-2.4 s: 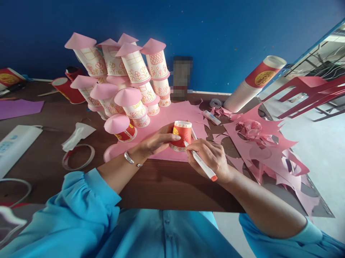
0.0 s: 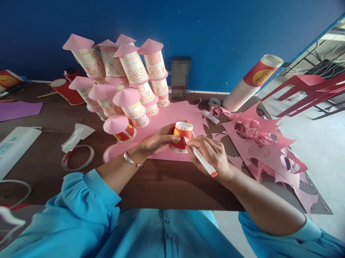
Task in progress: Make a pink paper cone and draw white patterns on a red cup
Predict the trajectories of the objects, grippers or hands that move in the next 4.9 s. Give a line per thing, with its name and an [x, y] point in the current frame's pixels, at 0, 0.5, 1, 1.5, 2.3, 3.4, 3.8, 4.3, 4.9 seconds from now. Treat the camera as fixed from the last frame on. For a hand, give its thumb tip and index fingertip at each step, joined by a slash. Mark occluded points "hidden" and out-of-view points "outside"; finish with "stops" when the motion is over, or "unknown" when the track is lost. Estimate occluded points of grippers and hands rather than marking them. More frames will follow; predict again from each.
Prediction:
white marker with red end: [202, 159] [203, 159] [207, 163] [203, 162] [200, 159] [198, 164] [197, 164] [196, 166] [207, 162]
left hand: [182, 139]/[191, 127] [181, 138]/[190, 127] [178, 136]/[188, 128] [173, 131]/[183, 125] [174, 134]/[185, 128] [175, 134]/[184, 129] [175, 133]/[186, 126] stops
right hand: [189, 143]/[187, 148] [191, 143]/[189, 148] [193, 145]/[190, 150] [190, 147]/[187, 150] [188, 145]/[186, 149] [188, 148]/[186, 154] [188, 149]/[185, 156] [187, 150]/[185, 158] [192, 148]/[189, 153]

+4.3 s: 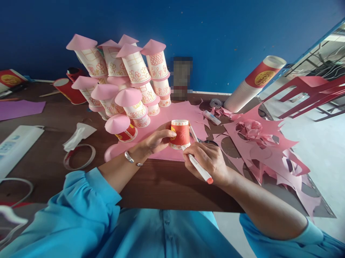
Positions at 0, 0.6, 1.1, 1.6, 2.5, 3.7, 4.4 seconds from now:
white marker with red end: [198, 166] [208, 163] [204, 163] [203, 162] [204, 158] [201, 163] [202, 162]
right hand: [188, 151]/[187, 158] [193, 148]/[191, 154] [191, 148]/[189, 154] [191, 147]/[188, 152] [194, 143]/[191, 148] [190, 148]/[188, 154] [191, 147]/[188, 152]

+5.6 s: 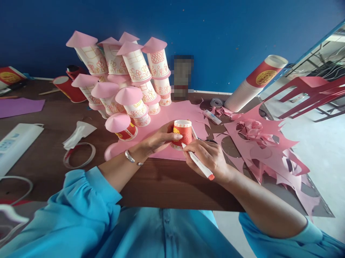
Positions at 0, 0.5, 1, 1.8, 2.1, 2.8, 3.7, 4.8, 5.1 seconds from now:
white marker with red end: [199, 163] [200, 162] [206, 166] [203, 163] [203, 164] [204, 162] [202, 163] stops

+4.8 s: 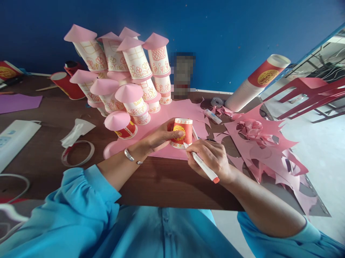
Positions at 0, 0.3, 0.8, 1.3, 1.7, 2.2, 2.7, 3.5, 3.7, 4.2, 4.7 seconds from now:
white marker with red end: [202, 164] [203, 165] [205, 163] [205, 162] [206, 163] [210, 166] [212, 155] [202, 162] stops
left hand: [187, 132]/[193, 130] [186, 131]/[194, 130] [185, 131]/[192, 127] [185, 131]/[193, 129] [185, 131]/[189, 126] [186, 132]/[192, 128] [183, 127]/[190, 121] [181, 128]/[185, 124] [179, 127]/[185, 124] [180, 129]/[185, 126] [181, 130]/[187, 127]
right hand: [191, 148]/[188, 155] [192, 149]/[190, 155] [194, 147]/[190, 152] [194, 147]/[191, 153] [195, 146]/[192, 151] [196, 147]/[192, 153] [197, 140]/[196, 140] [188, 150]/[186, 150] [190, 147]/[188, 150] stops

